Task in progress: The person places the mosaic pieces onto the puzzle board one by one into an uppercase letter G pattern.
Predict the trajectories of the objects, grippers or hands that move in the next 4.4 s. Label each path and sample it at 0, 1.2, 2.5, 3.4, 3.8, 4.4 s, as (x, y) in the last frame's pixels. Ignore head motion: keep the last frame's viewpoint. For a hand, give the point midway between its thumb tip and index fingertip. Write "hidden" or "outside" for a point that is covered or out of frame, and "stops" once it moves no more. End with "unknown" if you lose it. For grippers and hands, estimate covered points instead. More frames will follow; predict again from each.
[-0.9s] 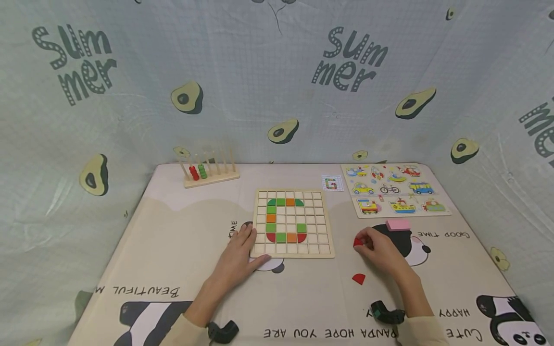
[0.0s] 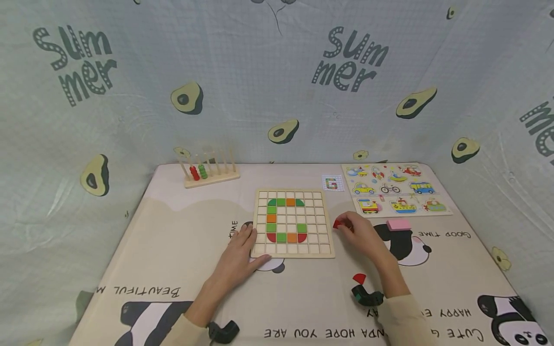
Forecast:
red quarter-circle mosaic piece: (338, 224) (305, 218) stops
right hand: (334, 226) (301, 218) (303, 218) (329, 235) (337, 246) (350, 271)

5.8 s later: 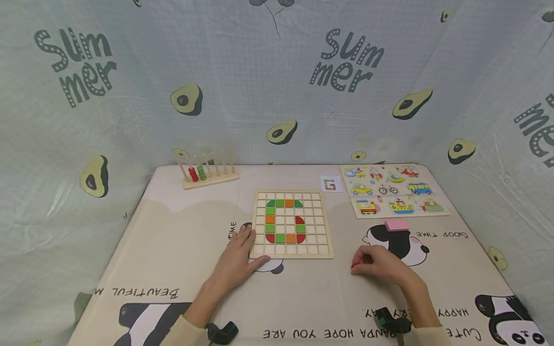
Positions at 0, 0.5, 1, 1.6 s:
red quarter-circle mosaic piece: (356, 262) (342, 243) (321, 227) hidden
right hand: (349, 267) (336, 247) (314, 230) unknown

